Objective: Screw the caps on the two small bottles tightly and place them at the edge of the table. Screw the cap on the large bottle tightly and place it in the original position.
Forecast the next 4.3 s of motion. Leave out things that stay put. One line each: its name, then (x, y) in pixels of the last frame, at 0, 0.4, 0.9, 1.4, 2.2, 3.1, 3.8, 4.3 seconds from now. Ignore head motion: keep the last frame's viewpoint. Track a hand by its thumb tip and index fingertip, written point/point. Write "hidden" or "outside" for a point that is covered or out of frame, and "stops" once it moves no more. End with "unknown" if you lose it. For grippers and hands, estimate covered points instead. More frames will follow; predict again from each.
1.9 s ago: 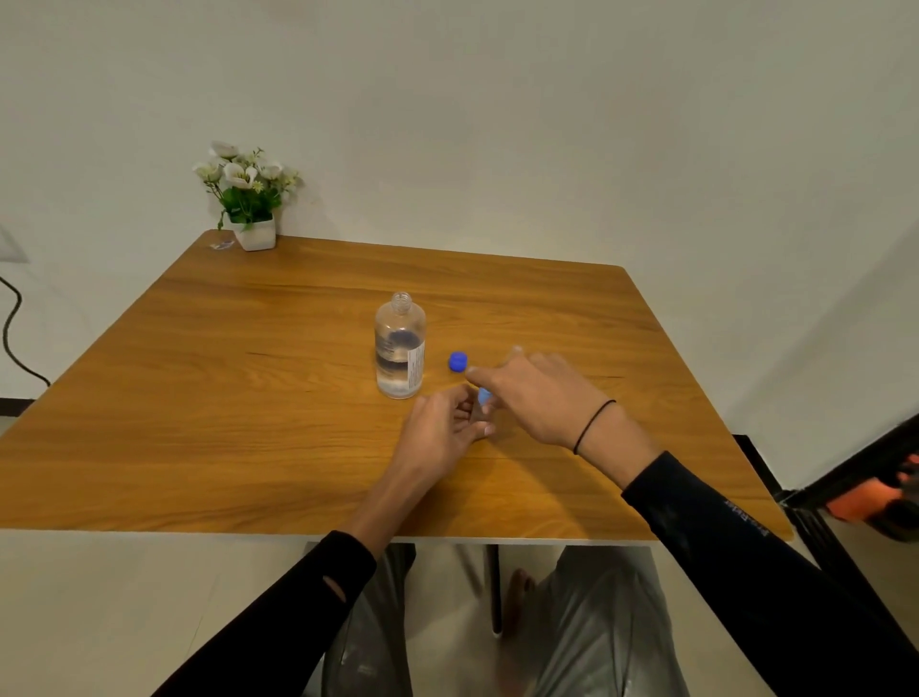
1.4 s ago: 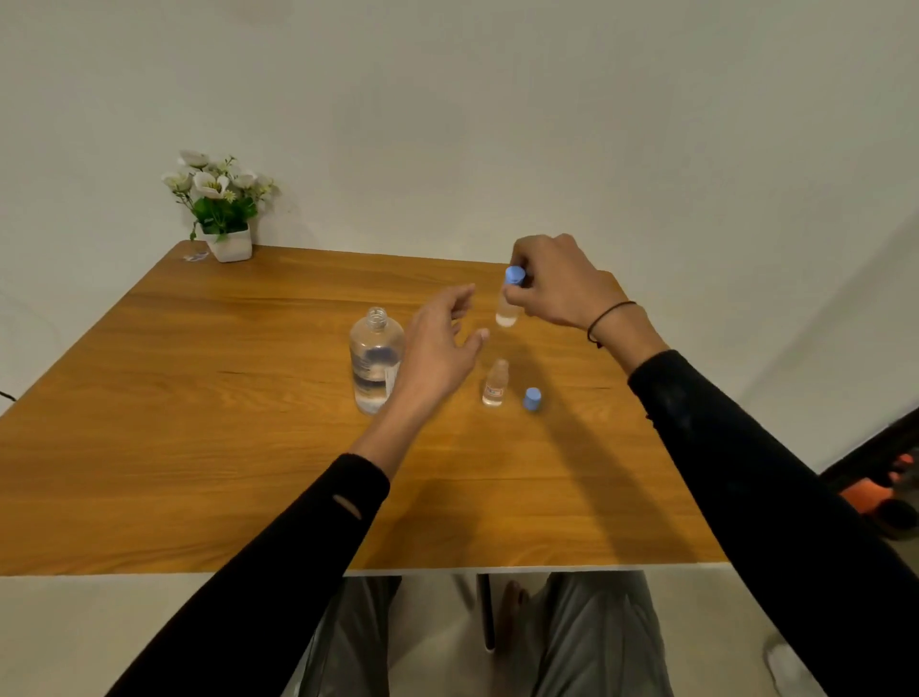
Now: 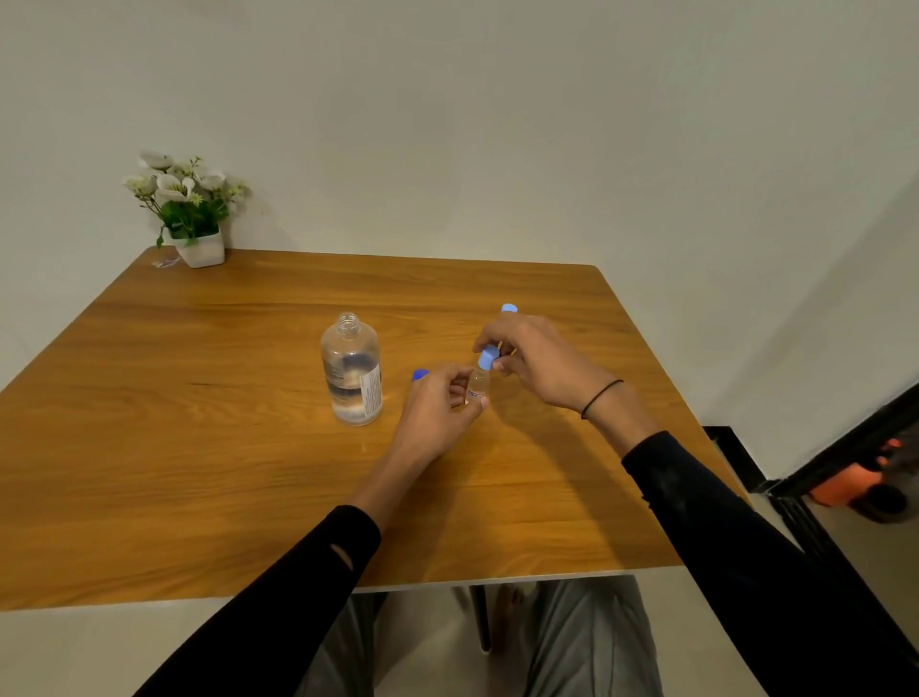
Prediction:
small clear bottle: hidden hidden hidden (502, 334) (561, 270) (553, 256) stops
small clear bottle: (478, 385) (475, 387) (476, 386) (475, 385) (532, 258) (523, 252) stops
light blue cap: (508, 309) (508, 309) (508, 309) (508, 309) (567, 251) (558, 236) stops
light blue cap: (487, 358) (482, 360) (481, 362) (480, 359) (536, 242) (528, 233) stops
dark blue cap: (419, 375) (419, 375) (419, 375) (419, 375) (419, 375) (419, 375) (415, 366) (351, 313)
left hand: (484, 398)/(475, 368) (482, 398)/(478, 381) (480, 399)/(475, 385) (481, 396)/(476, 382) (539, 259)/(531, 260) (526, 321)/(515, 310) (359, 382)/(307, 357) (378, 358)/(334, 314)
right hand: (503, 362)/(481, 355) (472, 371)/(502, 357) (477, 364)/(492, 357) (474, 367)/(497, 349) (550, 272)/(562, 273) (531, 328)/(529, 318) (415, 374)/(410, 369) (342, 324)/(350, 305)

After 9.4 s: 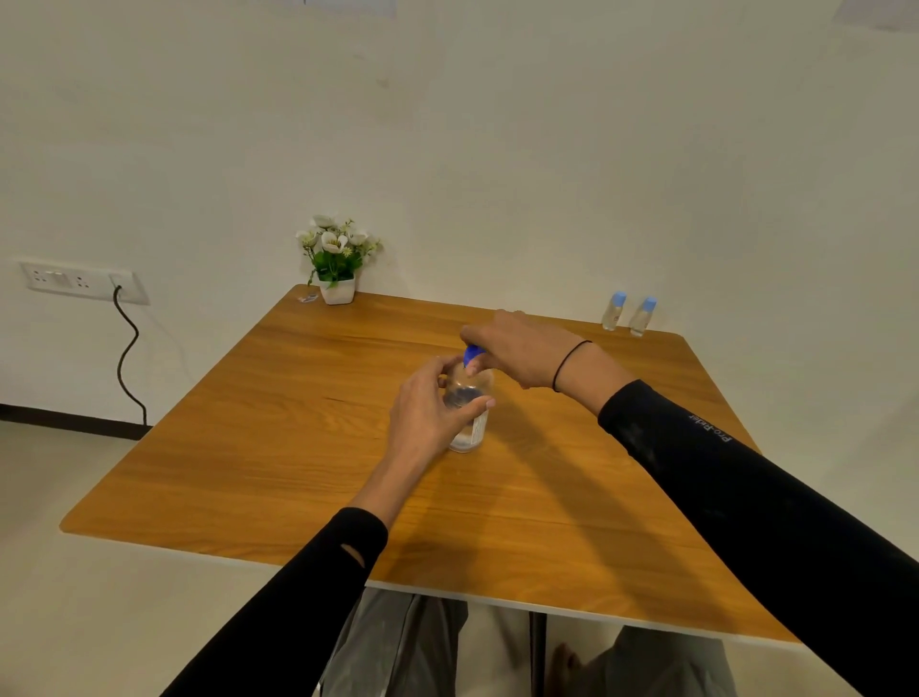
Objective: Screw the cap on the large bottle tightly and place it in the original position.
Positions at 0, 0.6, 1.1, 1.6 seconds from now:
large clear labeled bottle: (467, 405) (467, 403) (466, 401) (408, 316)
dark blue cap: (472, 354) (475, 354) (475, 355) (409, 280)
left hand: (493, 398)/(459, 356) (493, 397)/(458, 355) (488, 435)/(451, 390) (412, 341)/(401, 316)
right hand: (469, 364)/(481, 355) (478, 364)/(472, 352) (467, 420)/(484, 377) (396, 333)/(412, 308)

